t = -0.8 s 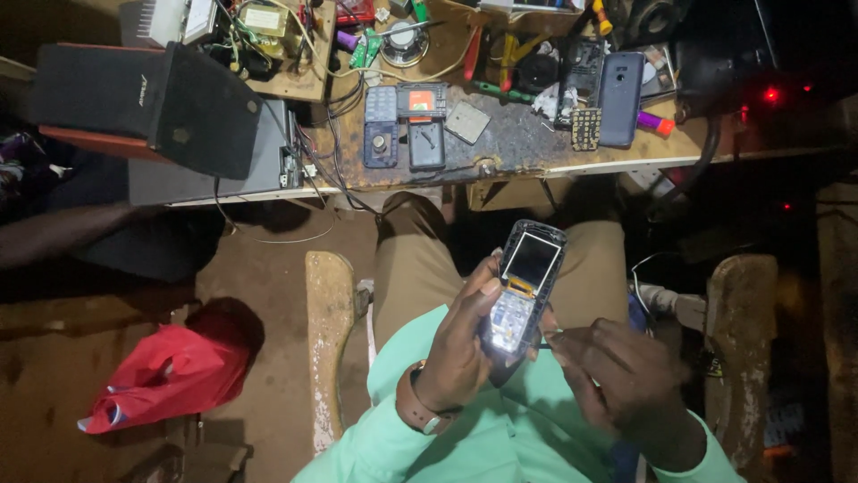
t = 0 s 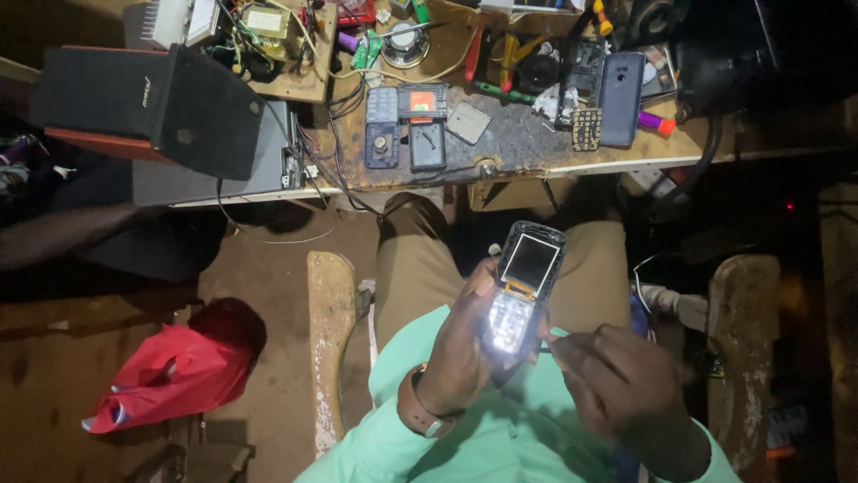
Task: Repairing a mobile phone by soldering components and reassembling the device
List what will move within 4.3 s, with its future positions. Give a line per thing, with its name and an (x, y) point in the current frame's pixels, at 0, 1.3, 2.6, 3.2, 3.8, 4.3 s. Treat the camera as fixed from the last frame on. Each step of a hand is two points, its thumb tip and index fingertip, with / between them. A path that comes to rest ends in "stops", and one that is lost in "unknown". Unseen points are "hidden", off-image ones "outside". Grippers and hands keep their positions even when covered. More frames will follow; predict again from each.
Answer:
opened mobile phone with exposed screen and circuit board: (520, 293) (525, 279) (535, 260) (535, 266) (548, 164) (520, 112)
left hand: (491, 282)/(526, 282) (479, 271)/(529, 283) (502, 260)/(518, 246) (509, 264)/(525, 252) (485, 176)/(466, 141) (508, 135)/(481, 109)
right hand: (562, 358)/(552, 342) (551, 284)/(558, 272) (543, 267)/(541, 245) (546, 274)/(546, 258) (557, 158)/(549, 156) (526, 106)/(519, 100)

